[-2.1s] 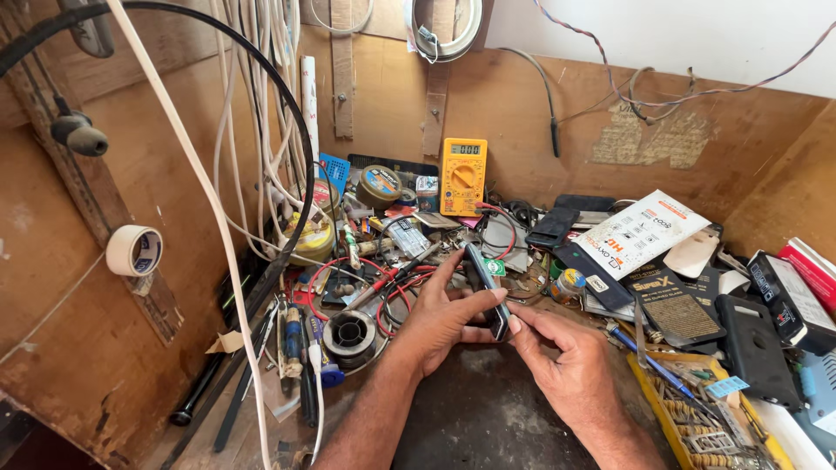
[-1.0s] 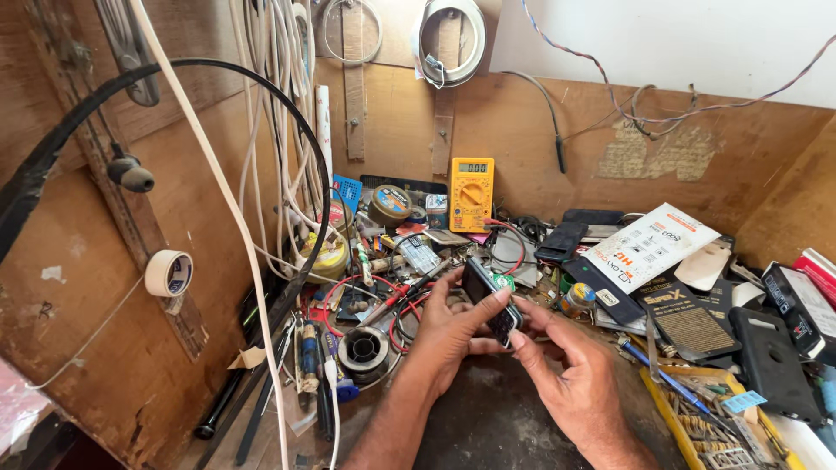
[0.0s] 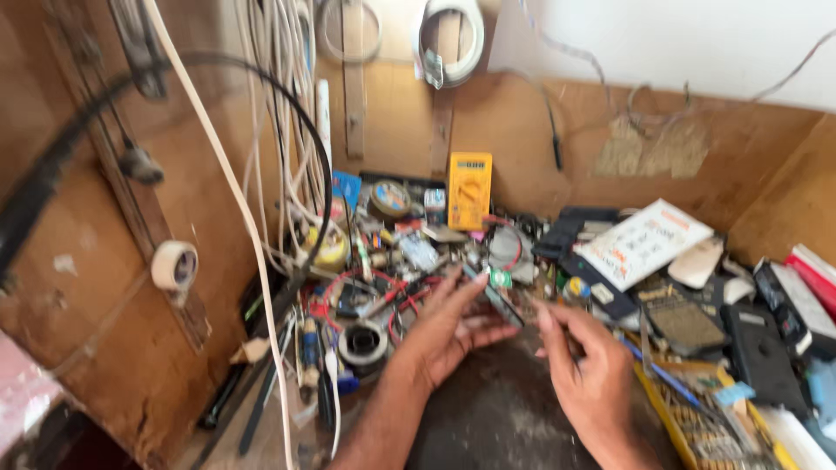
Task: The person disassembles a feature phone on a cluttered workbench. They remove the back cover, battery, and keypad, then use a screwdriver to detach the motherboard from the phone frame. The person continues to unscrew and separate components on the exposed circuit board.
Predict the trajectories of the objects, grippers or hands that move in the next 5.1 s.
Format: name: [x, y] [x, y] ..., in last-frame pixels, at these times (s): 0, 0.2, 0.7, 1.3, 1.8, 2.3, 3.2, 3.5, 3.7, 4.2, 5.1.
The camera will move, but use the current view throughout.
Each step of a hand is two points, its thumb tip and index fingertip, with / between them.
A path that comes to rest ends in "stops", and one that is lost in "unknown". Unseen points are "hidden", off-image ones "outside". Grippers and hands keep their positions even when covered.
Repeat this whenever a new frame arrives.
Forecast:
blue and black feature phone: [495, 298] [503, 301] [501, 302] [500, 305] [502, 311] [500, 313] [504, 316] [498, 310] [492, 308] [493, 299] [493, 301]
left hand: [481, 280]/[476, 261] [487, 285]/[475, 268] [490, 281]/[489, 269] [490, 281]/[496, 277] [493, 292]/[480, 278] [499, 292]/[486, 279] [508, 302]/[482, 277] [509, 295]/[467, 267] [507, 296]/[463, 263] [510, 293]/[469, 246] [519, 306]/[468, 248]
right hand: [545, 320]/[542, 307] [541, 329]/[540, 307] [535, 337]/[532, 316] [529, 340]/[527, 319] [523, 349]/[522, 299] [519, 351]/[513, 304] [530, 338]/[531, 316] [537, 331]/[530, 312] [538, 331]/[527, 314] [533, 338]/[525, 322] [540, 333]/[524, 322]

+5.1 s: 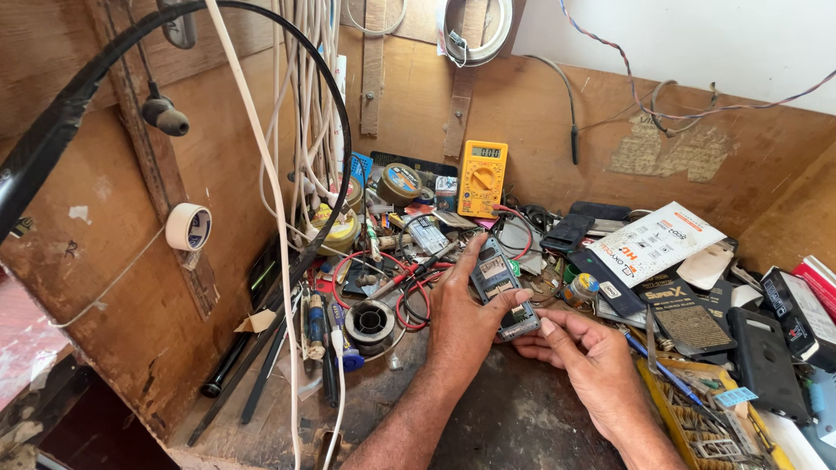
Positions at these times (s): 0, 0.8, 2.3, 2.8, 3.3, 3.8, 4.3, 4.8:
blue screwdriver: [669, 373] hidden [583, 306] [564, 311] [561, 311] [563, 308] stops
left hand: [530, 296]/[480, 235] [499, 284]/[480, 266] [505, 312]/[496, 280] stops
right hand: [548, 325]/[532, 314] [600, 313]/[588, 303] [578, 308]/[620, 273] [558, 314]/[593, 277] [557, 315]/[584, 272] [553, 318]/[582, 268] [566, 315]/[591, 270] [558, 312]/[583, 270]

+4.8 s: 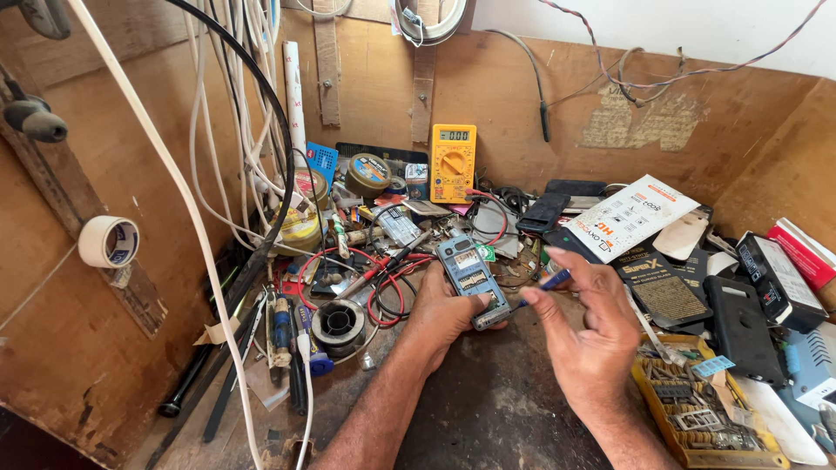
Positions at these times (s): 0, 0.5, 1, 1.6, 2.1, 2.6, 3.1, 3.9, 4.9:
right hand: [532, 293]/[554, 249] [542, 294]/[562, 250] [544, 289]/[571, 241] [534, 290]/[561, 246] [534, 289]/[554, 252] [537, 291]/[555, 253] [538, 293]/[554, 256] [532, 299]/[559, 245] [535, 294]/[563, 246]

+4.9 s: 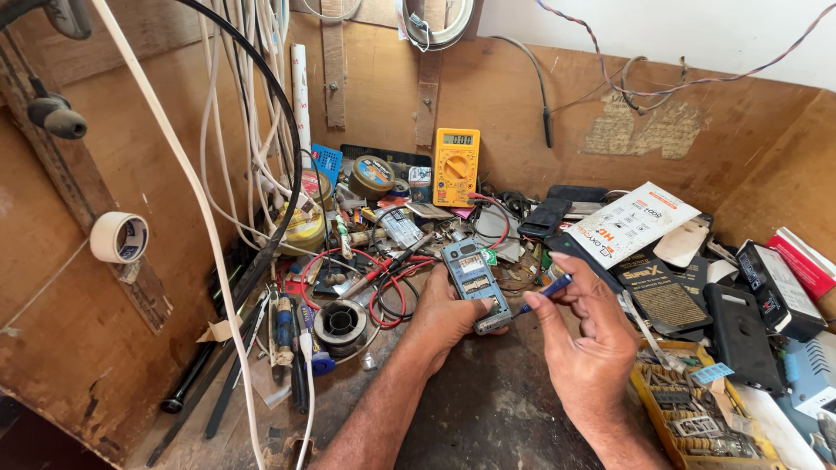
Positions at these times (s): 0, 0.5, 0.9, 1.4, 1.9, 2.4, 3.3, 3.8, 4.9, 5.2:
blue and black feature phone: [475, 286] [475, 284] [482, 283] [489, 280] [487, 278] [486, 279] [503, 288] [511, 289] stops
blue screwdriver: [543, 294] [604, 287] [578, 302] [560, 309] hidden hidden hidden hidden hidden [588, 338]
left hand: [491, 302]/[477, 269] [489, 300]/[479, 269] [493, 304]/[487, 266] [474, 267]/[481, 247] [491, 269]/[462, 235] [492, 272]/[461, 237] [518, 307]/[483, 238] [524, 317]/[495, 234] [510, 321]/[527, 232] [509, 319]/[527, 231]
right hand: [536, 298]/[564, 251] [595, 287]/[646, 244] [578, 312]/[581, 289] [572, 318]/[574, 298] [523, 317]/[516, 293] [517, 322]/[513, 292] [536, 300]/[534, 264] [528, 274]/[525, 241] [546, 275]/[532, 252] [547, 271]/[530, 253]

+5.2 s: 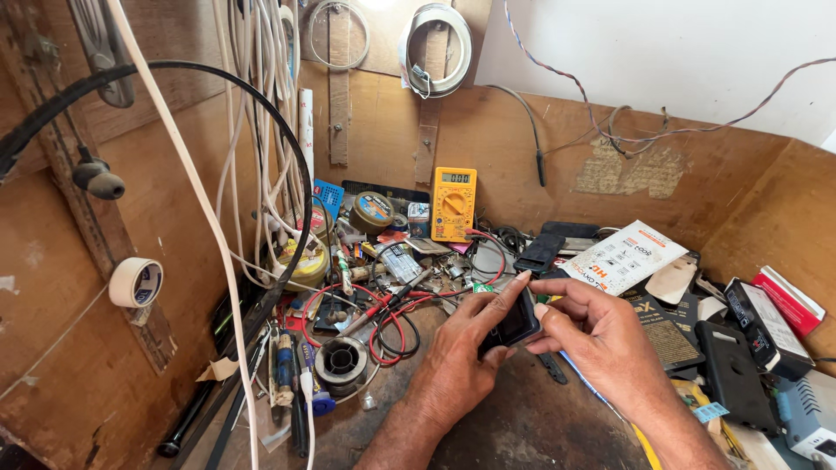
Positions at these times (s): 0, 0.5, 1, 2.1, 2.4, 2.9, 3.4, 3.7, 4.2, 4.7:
blue and black feature phone: [512, 322] [519, 326] [523, 315] [493, 335] stops
left hand: [507, 357]/[524, 271] [512, 359]/[505, 279] [503, 349]/[480, 300] [486, 304]/[485, 303] [487, 309]/[474, 289] [487, 314]/[467, 285] [487, 316]/[465, 300] [488, 318]/[465, 293] [497, 325]/[477, 287] [487, 308]/[483, 289]
right hand: [543, 310]/[526, 290] [553, 306]/[534, 297] [574, 306]/[556, 293] [538, 354]/[531, 334] [538, 356]/[525, 339] [539, 359]/[524, 343] [536, 366]/[521, 350] [533, 370]/[515, 344] [527, 376]/[516, 358] [517, 364]/[505, 347]

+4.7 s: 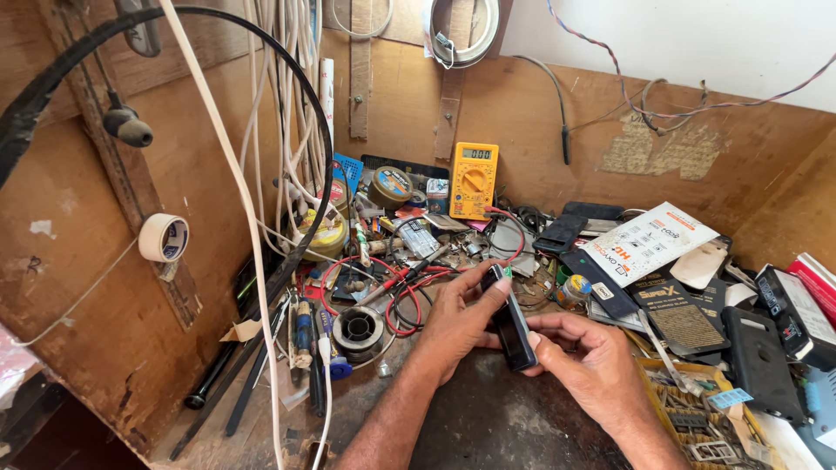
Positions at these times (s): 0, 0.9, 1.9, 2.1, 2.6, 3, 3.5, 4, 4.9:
blue and black feature phone: [509, 319] [513, 321] [514, 325] [516, 327] [501, 306] [488, 291] [492, 296] [497, 297] [500, 299]
left hand: [506, 285]/[503, 266] [513, 294]/[504, 268] [531, 348]/[515, 274] [535, 349]/[527, 280] [519, 316]/[483, 254] [511, 297]/[468, 243] [511, 299]/[464, 248] [510, 300]/[469, 252] [509, 300]/[476, 256]
right hand: [534, 342]/[522, 325] [527, 306]/[523, 315] [528, 298]/[514, 273] [528, 288]/[516, 272] [549, 298]/[519, 296] [520, 316]/[499, 298] [521, 314]/[502, 299] [532, 311]/[510, 297] [540, 308]/[513, 298]

